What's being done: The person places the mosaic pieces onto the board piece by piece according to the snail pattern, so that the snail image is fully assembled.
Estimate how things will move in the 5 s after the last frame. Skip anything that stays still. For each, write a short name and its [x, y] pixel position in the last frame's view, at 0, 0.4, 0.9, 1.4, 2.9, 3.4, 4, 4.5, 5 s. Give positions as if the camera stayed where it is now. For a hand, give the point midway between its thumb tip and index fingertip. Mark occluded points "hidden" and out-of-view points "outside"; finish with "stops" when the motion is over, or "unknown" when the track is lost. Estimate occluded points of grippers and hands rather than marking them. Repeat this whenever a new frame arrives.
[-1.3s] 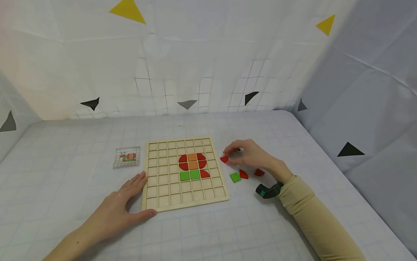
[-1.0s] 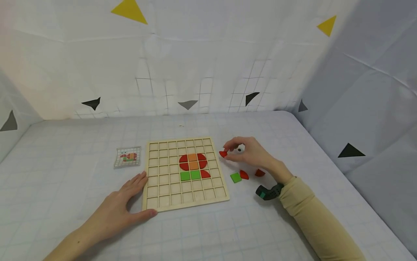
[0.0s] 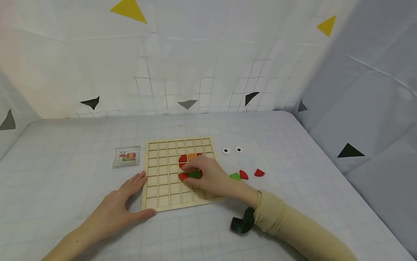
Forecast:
red quarter-circle tile: [183, 176] [175, 177] stops
green square tile: [235, 176] [235, 176] [235, 176] [235, 176] [235, 176] [231, 175] [229, 173] stops
right hand: [188, 176] [180, 177] [179, 178] [179, 178] [236, 174] [236, 171] [235, 171] stops

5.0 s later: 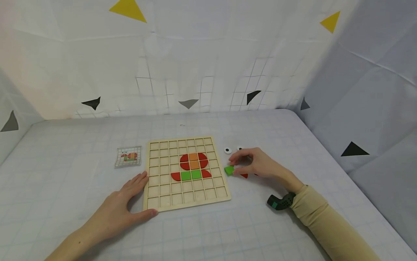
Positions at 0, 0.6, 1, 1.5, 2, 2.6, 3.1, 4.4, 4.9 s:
green square tile: [229, 170] [211, 168] [191, 166] [178, 167] stops
right hand: [236, 168] [218, 166] [196, 163] [183, 166] [182, 166] [182, 167] [183, 166] [231, 165] [241, 171]

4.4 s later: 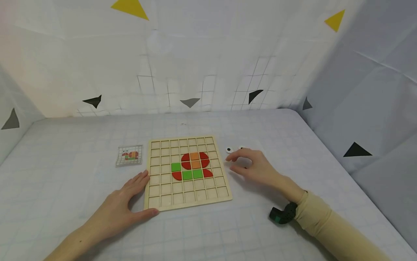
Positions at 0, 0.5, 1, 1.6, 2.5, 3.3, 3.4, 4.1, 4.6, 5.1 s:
red quarter-circle tile: [245, 172] [245, 172] [246, 168] [245, 164] [202, 166] [179, 158] [178, 158] [176, 159] stops
right hand: [233, 165] [242, 171] [247, 168] [248, 165] [203, 168] [178, 159] [178, 159] [180, 157] [181, 158] [184, 151]

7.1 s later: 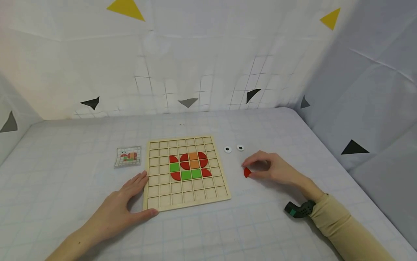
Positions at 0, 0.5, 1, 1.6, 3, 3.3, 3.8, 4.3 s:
red quarter-circle tile: [247, 173] [244, 170] [223, 166] [179, 167] [165, 161] stops
right hand: [252, 171] [251, 170] [229, 165] [184, 166] [170, 160] [170, 159] [170, 161] [205, 147]

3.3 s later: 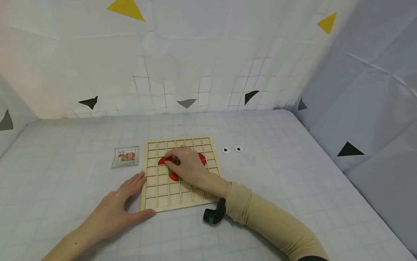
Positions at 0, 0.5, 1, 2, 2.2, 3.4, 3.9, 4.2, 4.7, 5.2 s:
round white eye tile: [225, 150] [225, 150] [225, 150] [224, 148] [225, 148] [182, 149] [171, 151] stops
right hand: [169, 160] [169, 161] [203, 148] [227, 148] [228, 148] [184, 148] [173, 150] [174, 151] [175, 151] [204, 146]

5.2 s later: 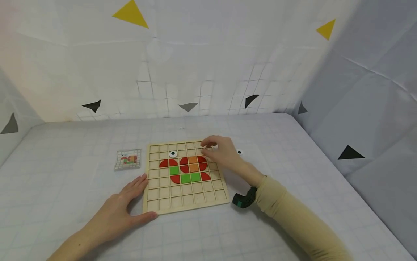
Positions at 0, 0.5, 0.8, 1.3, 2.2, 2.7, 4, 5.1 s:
round white eye tile: [240, 152] [239, 151] [239, 151] [236, 150] [233, 150] [233, 150] [185, 154] [163, 155]
right hand: [205, 148] [240, 148] [244, 150] [239, 150] [237, 150] [236, 150] [186, 154] [170, 150]

